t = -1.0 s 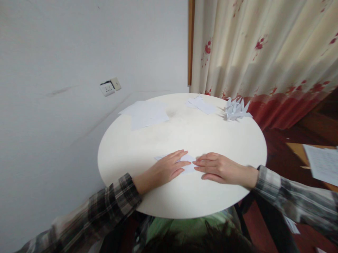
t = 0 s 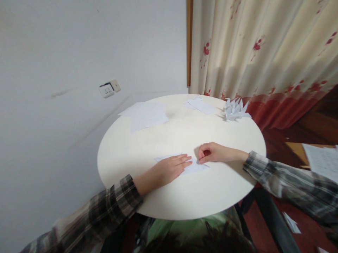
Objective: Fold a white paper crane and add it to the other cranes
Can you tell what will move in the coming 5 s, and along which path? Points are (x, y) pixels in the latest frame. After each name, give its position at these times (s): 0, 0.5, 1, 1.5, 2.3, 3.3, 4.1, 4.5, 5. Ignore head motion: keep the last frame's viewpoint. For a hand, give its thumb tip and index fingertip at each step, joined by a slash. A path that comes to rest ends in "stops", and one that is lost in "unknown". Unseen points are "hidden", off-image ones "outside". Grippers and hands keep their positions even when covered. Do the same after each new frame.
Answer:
partly folded white origami paper: (187, 164) (188, 164) (185, 162) (185, 162) (186, 163) (200, 171) (198, 173) stops
left hand: (184, 169)/(192, 164) (184, 168)/(193, 163) (178, 169)/(194, 166) (178, 169)/(194, 166) (178, 170)/(195, 166) (187, 171)/(191, 157) (188, 167)/(190, 152) stops
right hand: (199, 164)/(202, 162) (199, 165)/(204, 162) (198, 166)/(202, 162) (203, 169)/(203, 162) (202, 169)/(204, 161) (201, 167)/(193, 157) (201, 169)/(192, 162) stops

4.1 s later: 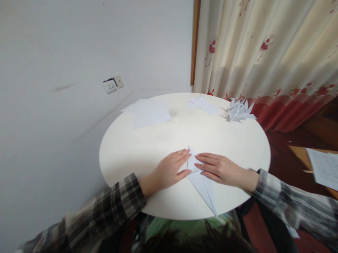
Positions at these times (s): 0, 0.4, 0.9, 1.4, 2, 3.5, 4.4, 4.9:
left hand: (191, 172)/(193, 156) (191, 172)/(195, 156) (191, 175)/(193, 157) (191, 175)/(193, 157) (191, 172)/(194, 157) (190, 180)/(196, 173) (187, 176)/(194, 172) (188, 177)/(195, 169)

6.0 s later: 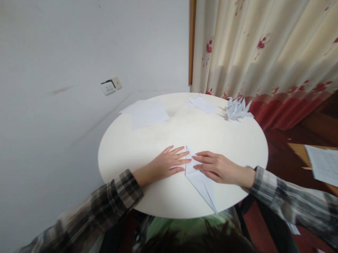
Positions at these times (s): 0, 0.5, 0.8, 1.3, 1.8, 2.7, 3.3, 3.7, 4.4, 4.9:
left hand: (184, 170)/(191, 162) (184, 162)/(190, 157) (184, 161)/(190, 154) (184, 158)/(189, 151) (183, 157)/(188, 148) (189, 169)/(192, 158) (188, 167)/(193, 157) (191, 165)/(194, 154) (192, 168)/(192, 153) (193, 169)/(191, 153)
right hand: (204, 172)/(194, 169) (204, 173)/(194, 169) (204, 173)/(194, 170) (204, 174)/(194, 170) (204, 174)/(194, 172) (200, 174)/(192, 169) (198, 169)/(191, 166) (199, 169)/(191, 167) (199, 168)/(191, 157) (199, 169)/(191, 157)

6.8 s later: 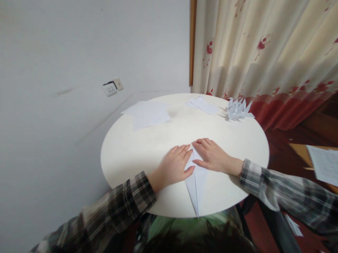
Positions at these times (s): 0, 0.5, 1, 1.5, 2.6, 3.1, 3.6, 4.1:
right hand: (194, 163)/(192, 146) (194, 163)/(193, 146) (194, 163)/(194, 148) (194, 162)/(196, 154) (195, 162)/(196, 153) (195, 161)/(196, 153) (195, 161)/(196, 153) (195, 161)/(194, 148)

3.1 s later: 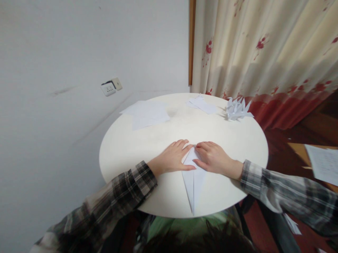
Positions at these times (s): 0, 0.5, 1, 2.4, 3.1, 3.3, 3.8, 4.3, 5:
left hand: (195, 169)/(193, 147) (194, 170)/(193, 146) (194, 171)/(192, 146) (189, 177)/(187, 161) (187, 179)/(182, 169) (186, 178)/(181, 169) (185, 176)/(187, 172) (185, 176)/(187, 170) (186, 177)/(192, 170)
right hand: (195, 161)/(195, 153) (195, 161)/(195, 153) (194, 161)/(193, 148) (194, 160)/(194, 147) (194, 160)/(193, 147) (194, 160)/(193, 147) (194, 156)/(192, 143) (194, 157)/(192, 147) (194, 156)/(192, 147)

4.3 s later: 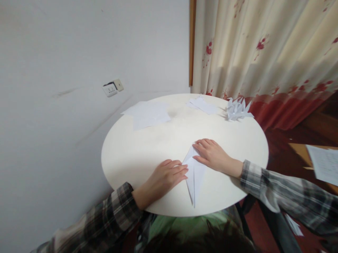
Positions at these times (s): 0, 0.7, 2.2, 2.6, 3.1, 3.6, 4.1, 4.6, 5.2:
partly folded white origami paper: (194, 172) (194, 172) (194, 171) (194, 171) (194, 171) (189, 173) (186, 175) (184, 159) (184, 159)
left hand: (186, 177)/(188, 171) (187, 177)/(193, 171) (184, 176)/(184, 164) (183, 179)/(185, 169) (184, 180)/(186, 170) (181, 175)/(184, 166) (186, 172)/(183, 165) (188, 150)/(184, 154) (188, 150)/(183, 155)
right hand: (195, 158)/(193, 148) (195, 157)/(192, 148) (198, 161)/(190, 158) (198, 160)/(190, 157) (198, 160)/(190, 157) (197, 166)/(189, 163) (191, 168)/(192, 163) (188, 147)/(191, 150) (190, 148)/(191, 150)

